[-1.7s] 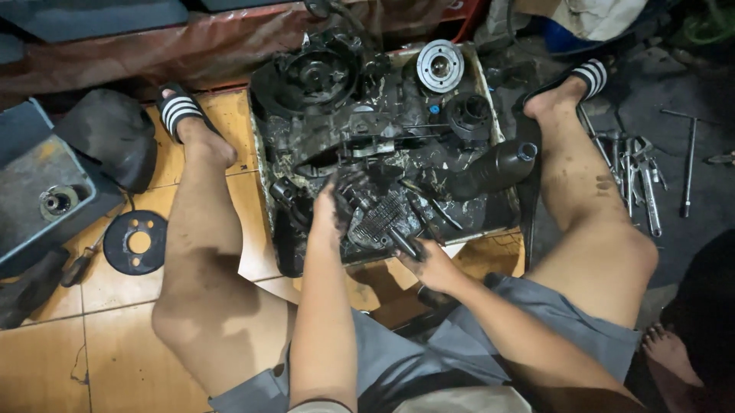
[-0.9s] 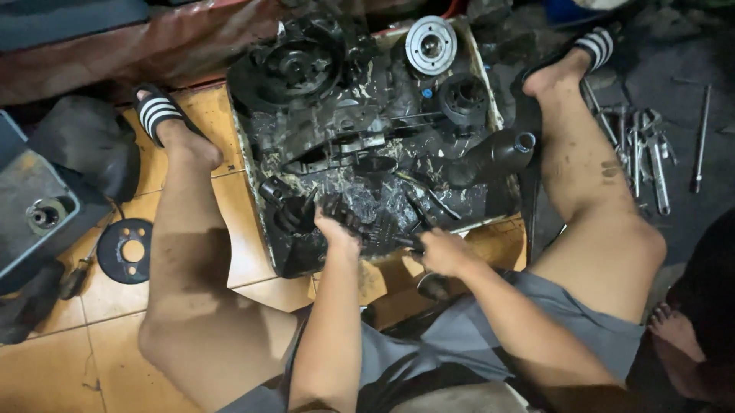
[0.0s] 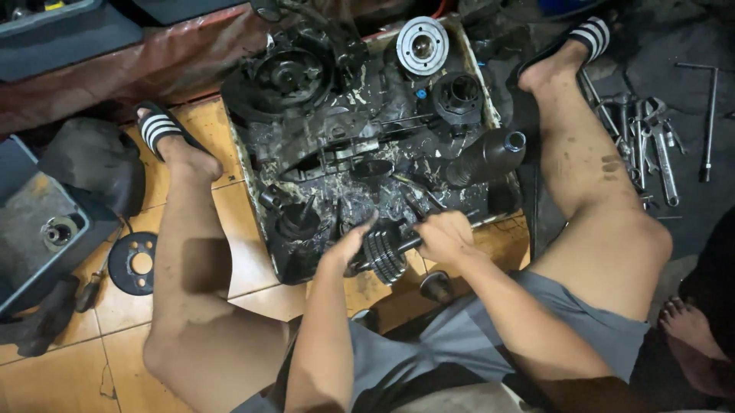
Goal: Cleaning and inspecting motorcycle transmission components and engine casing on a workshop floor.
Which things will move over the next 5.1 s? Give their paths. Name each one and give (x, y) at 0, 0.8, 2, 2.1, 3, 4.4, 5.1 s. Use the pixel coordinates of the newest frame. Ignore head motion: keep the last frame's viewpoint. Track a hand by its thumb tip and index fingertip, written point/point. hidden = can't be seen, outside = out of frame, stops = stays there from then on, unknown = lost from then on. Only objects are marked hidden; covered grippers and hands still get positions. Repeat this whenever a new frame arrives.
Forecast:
left hand: (368, 227)/(375, 227) (367, 244)/(367, 249) (373, 253)/(363, 272) (373, 253)/(363, 273) (387, 254)/(371, 264) (368, 244)/(353, 253) (329, 216)/(339, 233)
right hand: (423, 244)/(426, 245) (422, 242)/(421, 240) (394, 248)/(383, 236) (396, 249)/(384, 236) (401, 273)/(400, 240) (393, 264)/(391, 236) (392, 260)/(390, 226)

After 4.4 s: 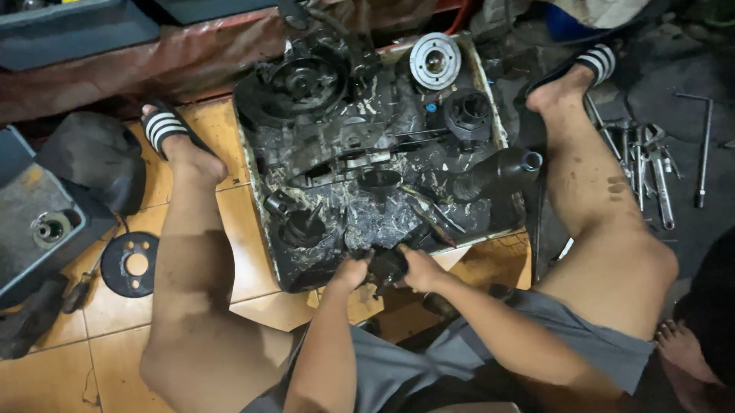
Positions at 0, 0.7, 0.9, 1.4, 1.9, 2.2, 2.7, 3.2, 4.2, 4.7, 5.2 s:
transmission gear shaft assembly: (387, 266) (387, 255) (390, 252) (391, 247) (384, 249) (387, 252) (395, 254) (410, 234) (357, 194) (343, 189) (316, 185)
engine crankcase half with studs: (343, 151) (343, 151) (343, 151) (343, 151) (348, 149) (358, 154) (358, 160) (345, 162) (339, 156) (335, 150) (334, 145)
left hand: (377, 255)/(359, 263) (342, 225)/(348, 242) (334, 208)/(317, 195) (306, 184)/(295, 160) (309, 175)/(301, 156) (318, 189)/(311, 167) (322, 197)/(312, 194) (316, 195)/(309, 194) (291, 190)/(290, 184) (290, 182)/(286, 172) (289, 178)/(288, 171)
right hand: (402, 276)/(400, 247) (404, 272)/(402, 238) (395, 268)/(401, 246) (396, 263)/(399, 244) (397, 265)/(399, 249) (397, 265)/(400, 249) (416, 263)/(414, 238) (435, 249)/(430, 240) (370, 211)/(373, 204) (355, 203)/(359, 202) (326, 209)/(324, 206)

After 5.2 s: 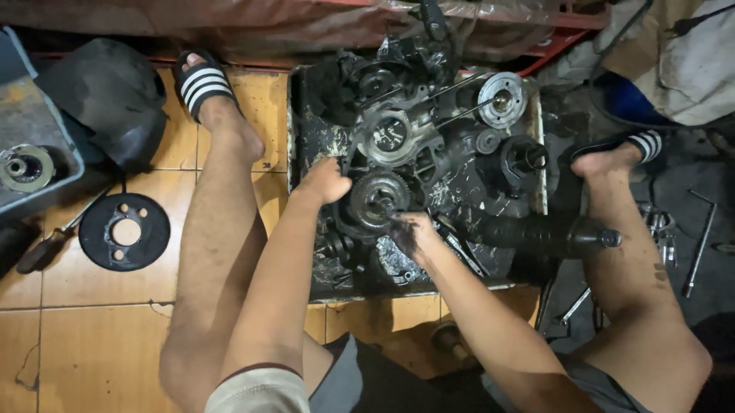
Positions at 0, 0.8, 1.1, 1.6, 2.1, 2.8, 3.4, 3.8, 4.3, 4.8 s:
transmission gear shaft assembly: (380, 203) (366, 203) (361, 203) (360, 202) (358, 204) (367, 209) (377, 238) (387, 256) (392, 263) (401, 274)
engine crankcase half with studs: (389, 158) (382, 148) (378, 148) (379, 144) (379, 146) (382, 146) (406, 179) (416, 188) (421, 192) (434, 208)
left hand: (348, 186)/(341, 175) (350, 161)/(331, 160) (345, 159)/(335, 162) (339, 158)/(332, 159) (344, 162)/(331, 154) (341, 161)/(333, 157) (368, 193)/(360, 189) (386, 206)/(373, 197) (398, 210)/(386, 197) (426, 228)/(417, 213)
right hand: (384, 231)/(384, 228) (384, 193)/(380, 199) (373, 185)/(367, 192) (365, 181)/(374, 168) (354, 187)/(395, 174) (359, 216)/(375, 197) (378, 238)/(395, 238) (389, 239)/(382, 246) (399, 240)/(398, 250) (391, 282)/(400, 255)

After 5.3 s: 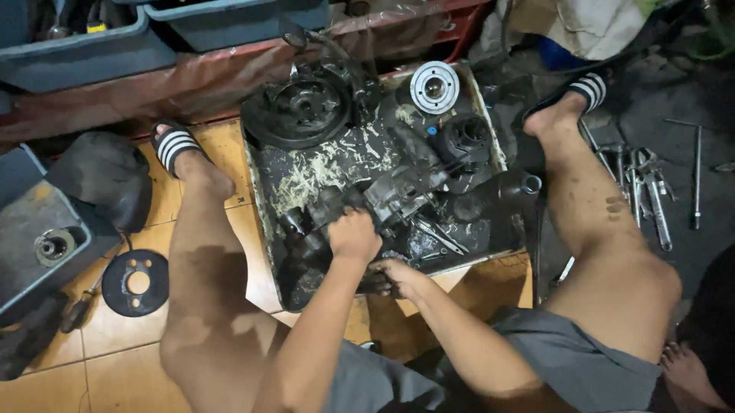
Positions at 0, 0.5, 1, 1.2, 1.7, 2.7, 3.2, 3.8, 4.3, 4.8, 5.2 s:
engine crankcase half with studs: (377, 205) (365, 212) (364, 213) (365, 213) (370, 214) (364, 217) (365, 217) (368, 220) (369, 228) (359, 234) (358, 230)
left hand: (366, 234)/(356, 218) (358, 235)/(346, 219) (357, 236)/(347, 223) (357, 236)/(344, 223) (361, 238)/(353, 221) (361, 245)/(348, 228) (363, 246)/(350, 227) (361, 249)/(352, 230) (359, 271)/(351, 236) (353, 303)/(346, 299) (352, 287)/(320, 281)
right hand: (370, 266)/(372, 273) (359, 279)/(368, 267) (366, 277)/(367, 269) (368, 276)/(367, 276) (357, 274)/(359, 270) (369, 283)/(373, 277) (378, 288)/(385, 279) (371, 283)/(376, 267) (375, 276)/(377, 277) (374, 278)/(401, 261) (365, 280)/(374, 262)

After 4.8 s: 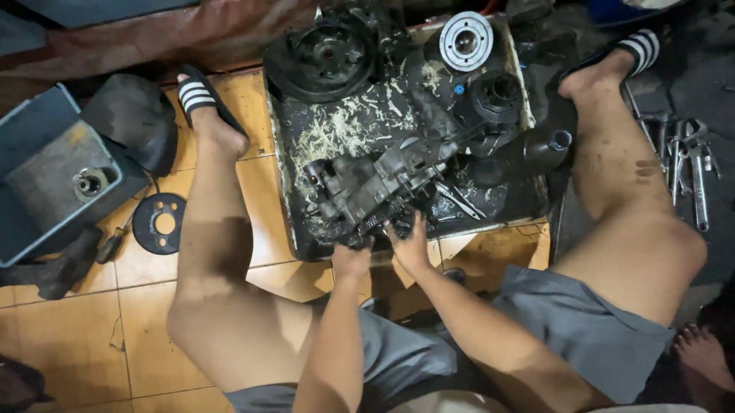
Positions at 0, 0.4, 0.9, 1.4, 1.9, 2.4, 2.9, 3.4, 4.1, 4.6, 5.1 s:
transmission gear shaft assembly: (399, 224) (394, 216) (400, 217) (404, 220) (386, 224) (385, 228) (376, 222) (391, 215) (398, 220) (398, 227) (430, 207)
left hand: (363, 251)/(357, 248) (363, 236)/(333, 229) (365, 233)/(351, 219) (369, 241)/(347, 231) (362, 240)/(339, 227) (355, 240)/(344, 234) (356, 235)/(341, 228) (357, 233)/(344, 229) (354, 231)/(344, 228) (362, 233)/(341, 228) (354, 229)/(326, 223)
right hand: (385, 229)/(414, 215) (377, 230)/(386, 213) (392, 227)/(415, 207) (395, 219)/(400, 217) (379, 230)/(387, 233) (387, 216)/(386, 231) (368, 239)/(388, 224) (387, 223)/(389, 222) (396, 220)/(392, 227) (395, 229)/(393, 233) (430, 222)/(449, 202)

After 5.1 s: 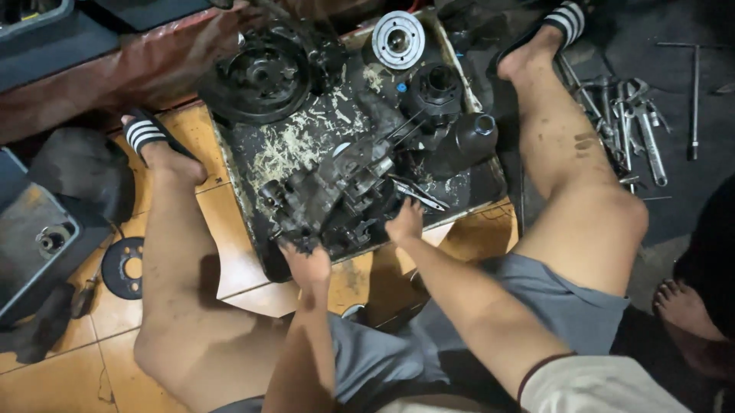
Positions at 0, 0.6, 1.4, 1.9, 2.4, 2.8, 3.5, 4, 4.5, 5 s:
transmission gear shaft assembly: (390, 208) (381, 201) (399, 201) (392, 197) (397, 194) (396, 199) (393, 215) (398, 218) (391, 214) (402, 223)
left hand: (313, 243)/(286, 242) (332, 214)/(318, 192) (326, 217)/(321, 199) (331, 211)/(319, 192) (339, 204)/(318, 182) (354, 208)/(314, 187) (375, 213)/(377, 220) (373, 235)/(372, 219) (361, 235)/(361, 224) (393, 238)/(388, 221)
right hand: (392, 223)/(409, 199) (392, 210)/(394, 190) (415, 223)/(422, 207) (404, 210)/(402, 207) (411, 209)/(403, 211) (398, 208)/(397, 211) (389, 213)/(395, 211) (406, 211)/(407, 201) (428, 194)/(422, 185) (436, 183)/(419, 192)

